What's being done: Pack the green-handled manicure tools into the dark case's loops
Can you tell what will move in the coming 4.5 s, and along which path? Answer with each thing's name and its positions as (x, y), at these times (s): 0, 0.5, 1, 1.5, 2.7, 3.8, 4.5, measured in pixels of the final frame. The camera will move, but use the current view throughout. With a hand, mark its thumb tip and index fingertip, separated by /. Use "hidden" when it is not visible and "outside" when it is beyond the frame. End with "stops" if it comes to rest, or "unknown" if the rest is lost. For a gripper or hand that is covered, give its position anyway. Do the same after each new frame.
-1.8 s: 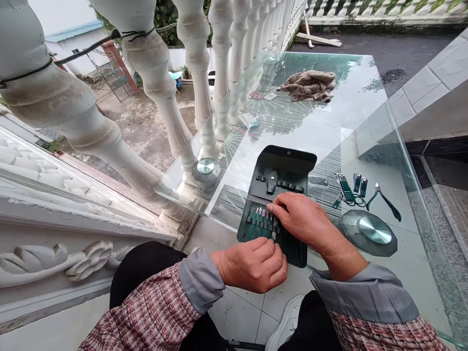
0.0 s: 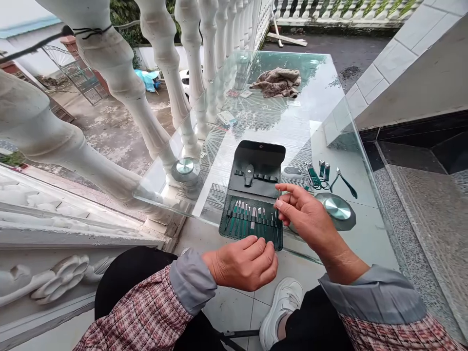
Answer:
thin green-handled manicure pick: (278, 207) (278, 205) (273, 205) (272, 204) (276, 248) (287, 262) (286, 256)
left hand: (272, 271)/(275, 259) (273, 267)/(276, 256) (274, 267)/(278, 255) (275, 267)/(278, 255) (281, 277)/(284, 268) (285, 270)/(277, 275) (271, 256)/(268, 252)
right hand: (276, 200)/(274, 189) (275, 197)/(275, 189) (270, 195)/(272, 192) (269, 196)/(272, 192) (278, 240)/(281, 240) (292, 267)/(282, 274) (290, 260)/(291, 269)

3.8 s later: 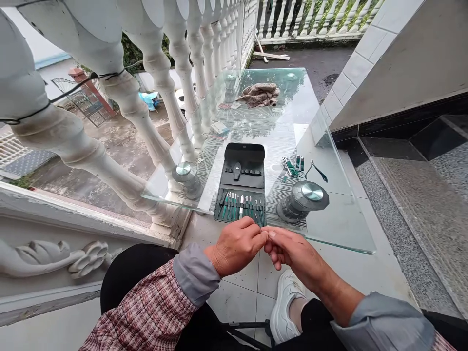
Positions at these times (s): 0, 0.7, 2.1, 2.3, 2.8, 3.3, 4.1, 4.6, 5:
dark manicure case: (242, 185) (242, 186) (240, 188) (239, 187) (238, 186) (235, 188) stops
thin green-handled manicure pick: (265, 230) (266, 228) (263, 216) (262, 215) (261, 214) stops
left hand: (264, 236)/(259, 243) (253, 228)/(252, 226) (258, 235)/(257, 235) (259, 234)/(258, 232) (258, 234)/(258, 232) (260, 234)/(261, 230) (254, 227)/(256, 221) stops
right hand: (267, 231)/(262, 241) (269, 230)/(271, 239) (272, 224)/(272, 229) (269, 222)/(270, 226) (270, 222)/(267, 221) (266, 219)/(264, 212) (266, 221)/(263, 219) (270, 223)/(260, 216) (275, 221)/(263, 213)

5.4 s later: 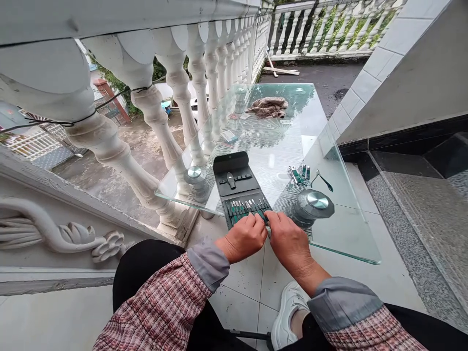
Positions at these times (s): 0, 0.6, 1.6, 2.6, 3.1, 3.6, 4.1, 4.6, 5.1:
left hand: (261, 229)/(261, 225) (262, 229)/(262, 224) (261, 228)/(264, 222) (262, 229)/(267, 221) (265, 229)/(268, 220) (263, 230)/(270, 221) (263, 230)/(269, 223) (263, 226)/(268, 221) (270, 251)/(275, 245)
right hand: (272, 223)/(266, 219) (270, 222)/(274, 219) (274, 217)/(276, 219) (274, 221)/(274, 220) (274, 218)/(275, 221) (280, 216)/(278, 216) (276, 217)/(275, 219) (276, 215)/(274, 218) (277, 219)/(280, 221)

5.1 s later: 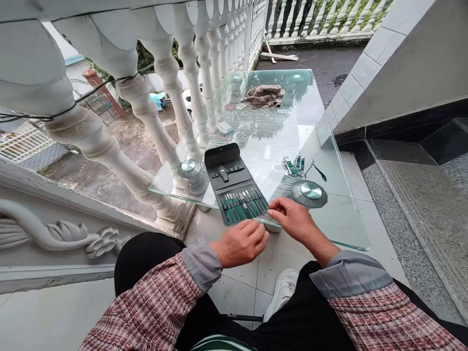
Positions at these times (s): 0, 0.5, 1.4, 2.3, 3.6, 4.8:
left hand: (262, 242)/(267, 236) (263, 254)/(263, 249) (251, 228)/(258, 220) (250, 248)/(256, 245) (251, 251)/(253, 245) (249, 236)/(255, 230)
right hand: (269, 210)/(272, 212) (261, 206)/(273, 212) (263, 200)/(264, 199) (275, 196)/(272, 195) (273, 198)/(273, 193) unknown

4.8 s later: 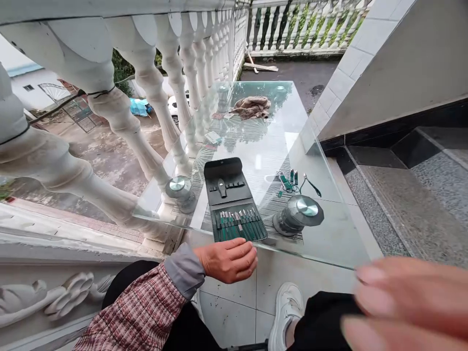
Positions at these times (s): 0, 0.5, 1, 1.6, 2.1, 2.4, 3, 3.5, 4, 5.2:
left hand: (251, 273)/(257, 265) (254, 287)/(257, 277) (252, 284)/(253, 275) (249, 272)/(251, 268) (249, 273)/(250, 269) (249, 274)/(251, 269) (245, 249)/(247, 241) (245, 248)/(246, 240) (244, 254)/(242, 251) (240, 266)/(243, 256)

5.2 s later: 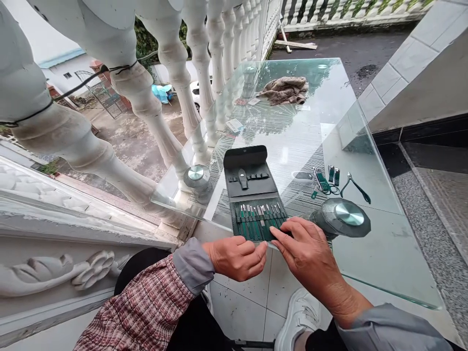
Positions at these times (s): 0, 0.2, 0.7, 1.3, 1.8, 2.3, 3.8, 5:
left hand: (260, 267)/(264, 256) (261, 264)/(264, 256) (263, 263)/(266, 254) (270, 267)/(275, 258) (273, 258)/(281, 247) (274, 260)/(282, 249) (274, 249)/(271, 247) (276, 253)/(277, 247)
right hand: (278, 239)/(270, 230) (277, 239)/(270, 230) (278, 239)/(270, 229) (298, 230)/(294, 228) (289, 233)/(285, 230) (290, 234)/(273, 224) (294, 229)/(283, 222) (291, 226)/(289, 219)

